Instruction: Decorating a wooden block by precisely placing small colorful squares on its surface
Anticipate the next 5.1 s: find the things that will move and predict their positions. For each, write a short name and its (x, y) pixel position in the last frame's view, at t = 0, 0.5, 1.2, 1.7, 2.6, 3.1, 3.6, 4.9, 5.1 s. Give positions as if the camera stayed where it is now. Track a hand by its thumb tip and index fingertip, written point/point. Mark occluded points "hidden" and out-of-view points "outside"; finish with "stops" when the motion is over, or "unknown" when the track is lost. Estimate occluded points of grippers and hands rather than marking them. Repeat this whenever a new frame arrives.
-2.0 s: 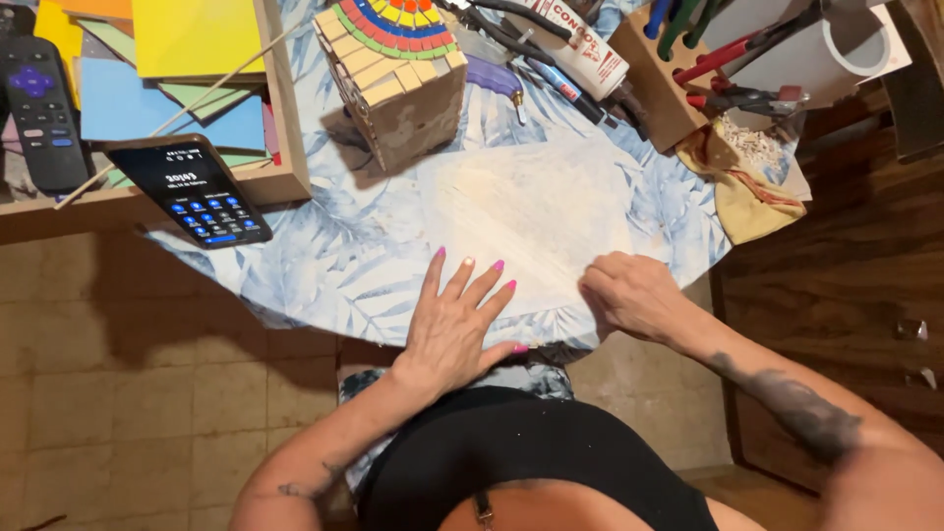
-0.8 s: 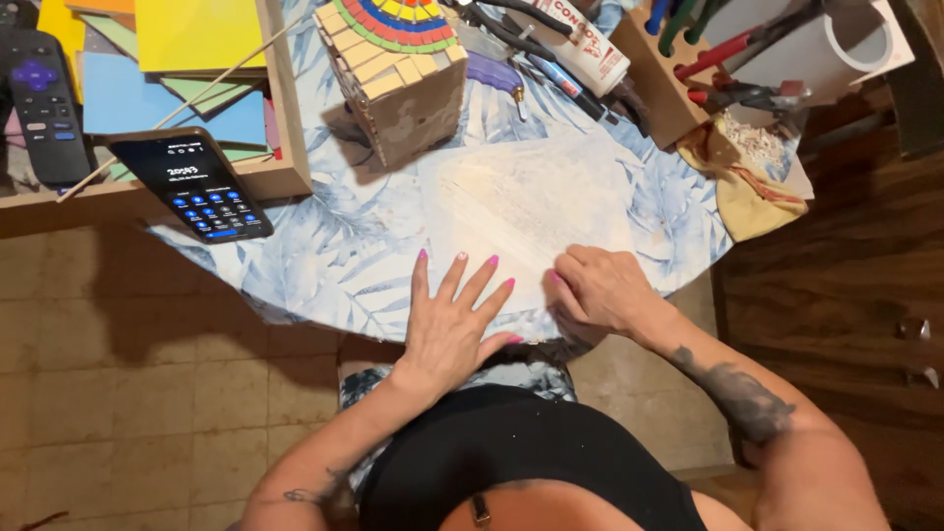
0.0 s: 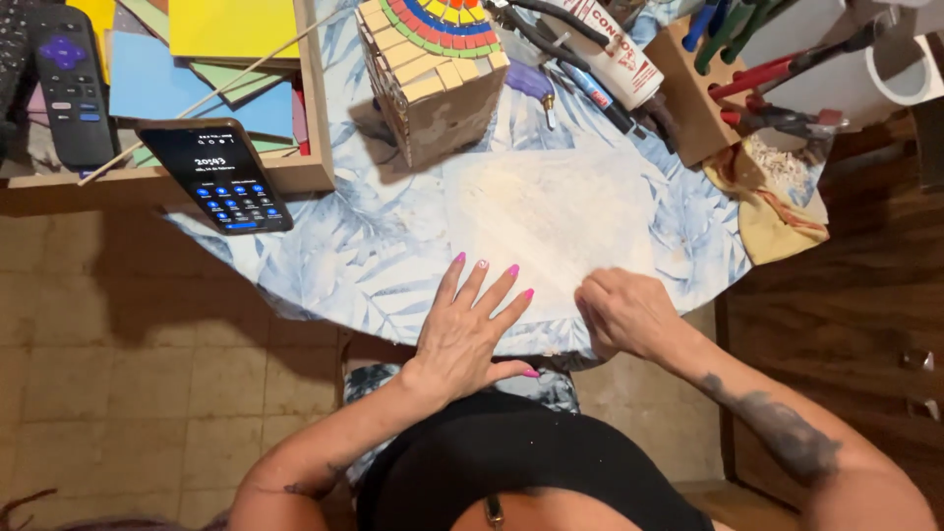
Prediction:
small cream mosaic tile: hidden hidden (572, 279) (564, 283) (563, 250) (562, 230) (512, 164) (524, 209) (520, 236)
left hand: (537, 380)/(531, 297) (539, 375)/(534, 294) (560, 304)/(577, 268) (559, 295)/(561, 277) (551, 366)/(539, 290) (562, 251)/(572, 205) (504, 179)/(512, 158) (527, 217)/(521, 182) (519, 243)/(507, 216)
right hand: (583, 306)/(592, 305) (590, 305)/(598, 301) (578, 266)/(573, 286) (573, 265)/(573, 295) (554, 274)/(563, 274) (573, 222)/(575, 249) (544, 142)/(542, 152) (533, 185)/(541, 200) (531, 220)/(537, 246)

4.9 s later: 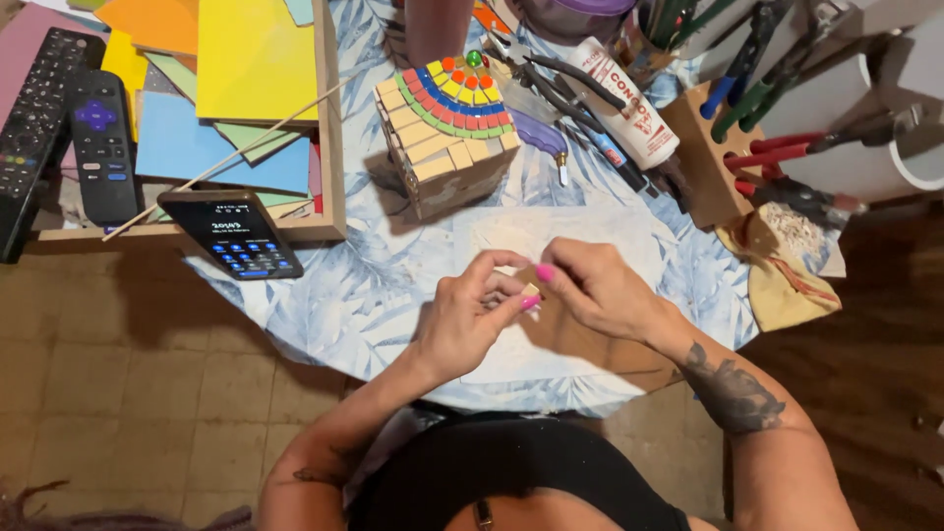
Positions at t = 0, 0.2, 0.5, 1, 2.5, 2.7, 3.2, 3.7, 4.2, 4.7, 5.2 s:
small cream mosaic tile: (529, 292) (525, 317) (518, 351) hidden hidden hidden hidden (572, 377) hidden hidden hidden
left hand: (532, 301)/(528, 265) (523, 323)/(512, 297) (515, 366)/(499, 338) (517, 400)/(507, 355) (509, 452)/(517, 365) (508, 456)/(517, 365) (508, 458)/(520, 364) (512, 449)/(527, 364) (508, 447)/(524, 363) (509, 450)/(524, 364) (559, 420)/(556, 351)
right hand: (540, 268)/(548, 278) (535, 307)/(541, 327) (521, 341)/(538, 365) (521, 346)/(542, 364) (521, 317)/(533, 315) (586, 369)/(592, 368) (538, 323)/(551, 320) (571, 363)/(580, 383) (583, 359)/(602, 364) (505, 291)/(519, 292) (575, 362)/(582, 377)

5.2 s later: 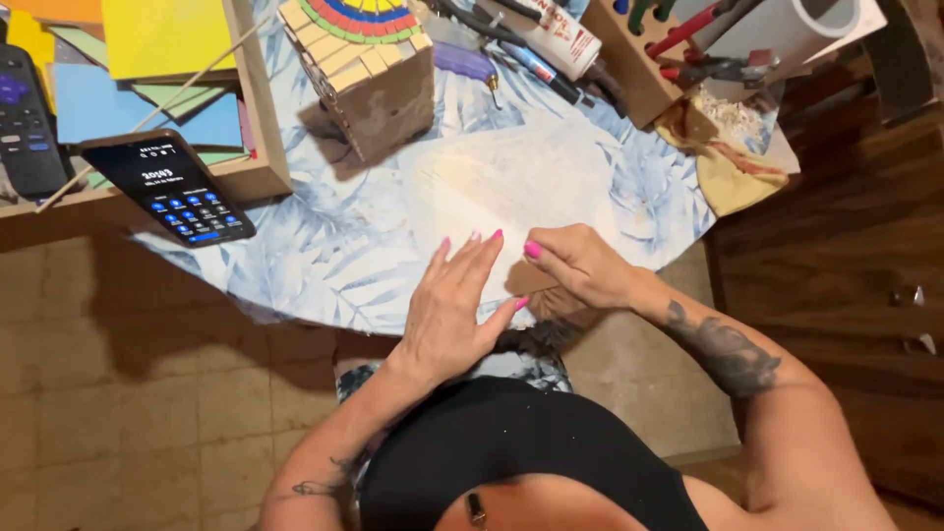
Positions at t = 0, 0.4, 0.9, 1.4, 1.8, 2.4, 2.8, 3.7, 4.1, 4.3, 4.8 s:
small cream mosaic tile: hidden (496, 235) hidden hidden hidden (530, 272) hidden hidden hidden hidden hidden
left hand: (522, 305)/(504, 235) (491, 282)/(494, 217) (497, 323)/(491, 265) (503, 343)/(489, 267) (499, 346)/(488, 269) (509, 304)/(502, 259) (502, 334)/(497, 274) (502, 351)/(496, 276) stops
right hand: (528, 250)/(541, 267) (496, 227)/(509, 246) (404, 172)/(422, 173) (493, 233)/(512, 231) (523, 255)/(536, 252) (535, 261)/(538, 280) (521, 250)/(544, 252) (445, 204)/(462, 204) (549, 272)/(564, 273) (493, 236)/(513, 236) (579, 289)/(589, 286)

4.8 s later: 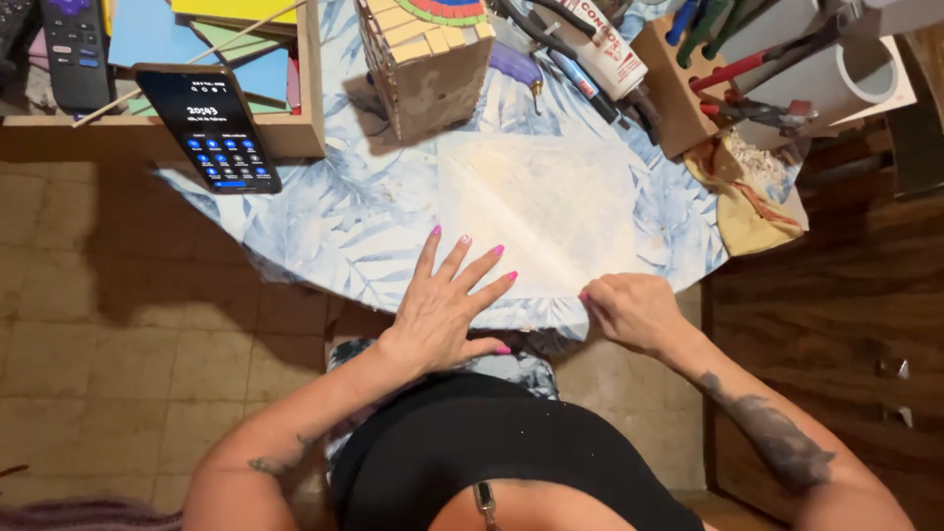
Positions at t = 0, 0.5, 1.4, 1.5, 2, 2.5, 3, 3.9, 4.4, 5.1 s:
small cream mosaic tile: hidden (546, 268) (530, 270) (530, 271) (526, 256) (522, 241) (540, 138) outside (451, 1) outside
left hand: (508, 353)/(512, 278) (528, 307)/(537, 263) (499, 311)/(537, 258) (500, 311)/(537, 259) (495, 312)/(514, 247) (492, 293)/(504, 235) (426, 228)/(441, 192) (399, 204)/(417, 166) (398, 206)/(420, 174) (402, 208)/(421, 174)
right hand: (590, 303)/(599, 302) (554, 262)/(571, 281) (567, 237)/(573, 249) (561, 247)/(561, 242) (529, 270)/(531, 264) (530, 246)/(525, 222) (529, 156)/(532, 125) (456, 7)/outside (449, 14)/outside (425, 23)/outside

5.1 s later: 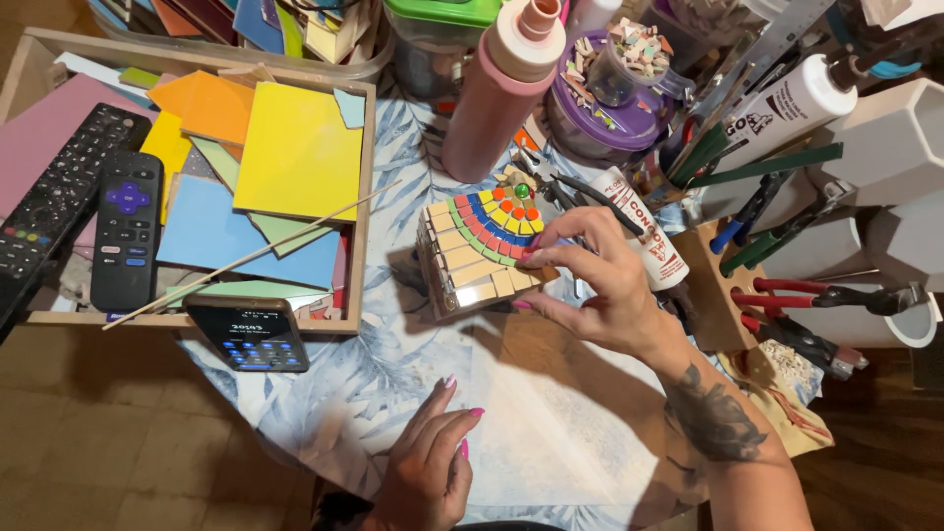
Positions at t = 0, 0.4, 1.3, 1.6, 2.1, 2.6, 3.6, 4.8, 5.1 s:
small cream mosaic tile: (527, 276) (520, 285) (545, 517) (549, 503) (551, 507) hidden hidden (571, 521) hidden
left hand: (449, 446)/(477, 416) (453, 451)/(478, 420) (548, 518)/(528, 527) (540, 515)/(523, 509) (538, 516)/(543, 499) outside/(542, 509) outside/(551, 515) outside/(572, 517) outside/(573, 517)
right hand: (516, 301)/(527, 261) (528, 294)/(522, 277) (561, 501)/(538, 510) (561, 492)/(559, 526) (564, 511)/(566, 517) (501, 398)/(514, 395) outside/(631, 528) (578, 514)/(568, 527) (596, 508)/(608, 503)

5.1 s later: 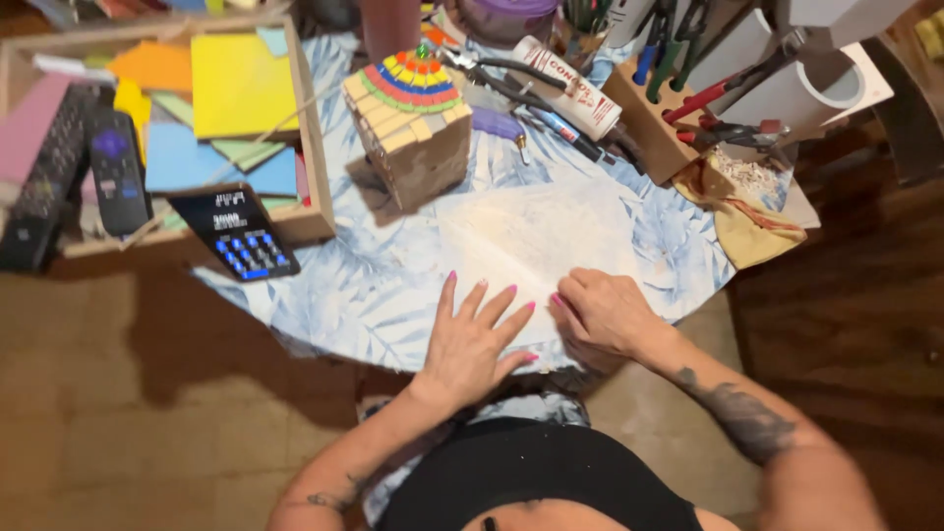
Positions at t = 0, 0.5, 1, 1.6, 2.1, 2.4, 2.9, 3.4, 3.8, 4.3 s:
left hand: (534, 356)/(530, 307) (533, 367)/(529, 306) (540, 375)/(529, 306) (536, 314)/(529, 272) (543, 291)/(553, 257) (527, 314)/(533, 282) (515, 331)/(523, 302) (559, 323)/(567, 286) (552, 307)/(550, 295) (527, 364)/(524, 310)
right hand: (556, 304)/(568, 300) (474, 240)/(485, 238) (469, 232)/(478, 233) (581, 279)/(576, 297) (563, 276)/(565, 298) (559, 294)/(576, 296) (482, 243)/(493, 241) (574, 293)/(580, 318) (555, 290)/(575, 316) (565, 306)/(575, 305)

